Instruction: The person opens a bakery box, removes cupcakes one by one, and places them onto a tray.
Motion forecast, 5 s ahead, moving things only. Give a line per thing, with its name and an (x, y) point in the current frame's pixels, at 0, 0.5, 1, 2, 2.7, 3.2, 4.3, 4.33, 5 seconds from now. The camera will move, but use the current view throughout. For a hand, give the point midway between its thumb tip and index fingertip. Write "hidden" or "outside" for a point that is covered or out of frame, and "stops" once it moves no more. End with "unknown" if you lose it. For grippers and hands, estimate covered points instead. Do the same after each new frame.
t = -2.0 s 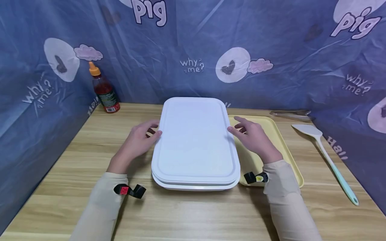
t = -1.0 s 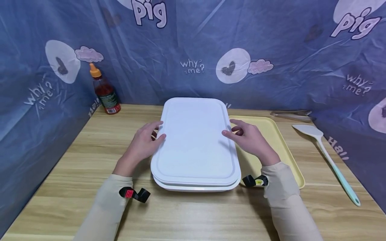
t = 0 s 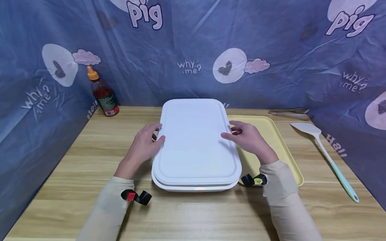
white rectangular box lid: (194, 139) (192, 139) (179, 136) (122, 148) (101, 155) (103, 160) (112, 162) (112, 162) (115, 160)
left hand: (165, 131) (164, 130) (149, 128) (89, 142) (67, 150) (73, 154) (84, 156) stops
right hand: (231, 128) (227, 129) (217, 128) (160, 139) (132, 150) (126, 158) (133, 159) stops

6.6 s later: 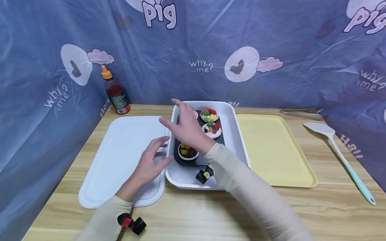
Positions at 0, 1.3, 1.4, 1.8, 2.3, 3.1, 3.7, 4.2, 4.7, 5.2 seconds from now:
right hand: (169, 109) (191, 104) (191, 105) (191, 108) (190, 110) (190, 114) (190, 114) (190, 111) (191, 109) (193, 107)

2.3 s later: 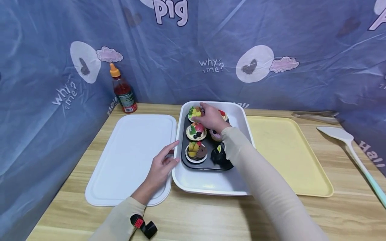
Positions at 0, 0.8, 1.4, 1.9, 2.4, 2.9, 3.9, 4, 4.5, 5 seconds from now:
brown cupcake with yellow fruit topping: (196, 114) (196, 115) (196, 115) (196, 114) (197, 112) (198, 111) (205, 105) (207, 104) (215, 104) (221, 104)
right hand: (199, 111) (198, 114) (198, 115) (199, 112) (200, 109) (202, 107) (210, 101) (212, 100) (220, 99) (227, 99)

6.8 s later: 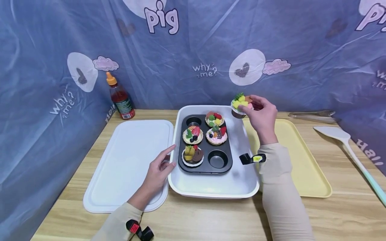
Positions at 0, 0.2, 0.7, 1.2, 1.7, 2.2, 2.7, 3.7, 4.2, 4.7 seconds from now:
brown cupcake with yellow fruit topping: (241, 105) (249, 105) (260, 112) (257, 119) (254, 121) stops
right hand: (250, 100) (258, 100) (270, 108) (265, 116) (261, 118) (261, 119) (266, 116) (258, 96) (230, 105) (219, 111)

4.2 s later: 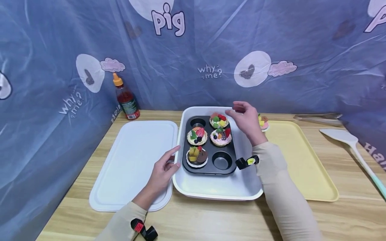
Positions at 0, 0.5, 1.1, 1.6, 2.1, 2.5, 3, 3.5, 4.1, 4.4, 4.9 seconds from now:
tan cupcake with strawberry and green fruit topping: (219, 121) (219, 121) (218, 121) (218, 120) (218, 121) (218, 121) (217, 121) (217, 119) (219, 114) (226, 109) (231, 108)
right hand: (235, 106) (224, 112) (221, 117) (221, 118) (221, 118) (221, 118) (221, 118) (220, 116) (223, 110) (232, 105) (238, 103)

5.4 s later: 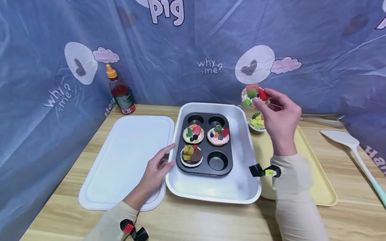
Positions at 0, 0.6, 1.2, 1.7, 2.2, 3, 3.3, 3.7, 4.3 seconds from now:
tan cupcake with strawberry and green fruit topping: (254, 98) (289, 104) (290, 122) (286, 126) stops
right hand: (265, 93) (303, 97) (301, 117) (295, 121) (295, 121) (285, 100) (254, 106) (224, 113) (207, 123)

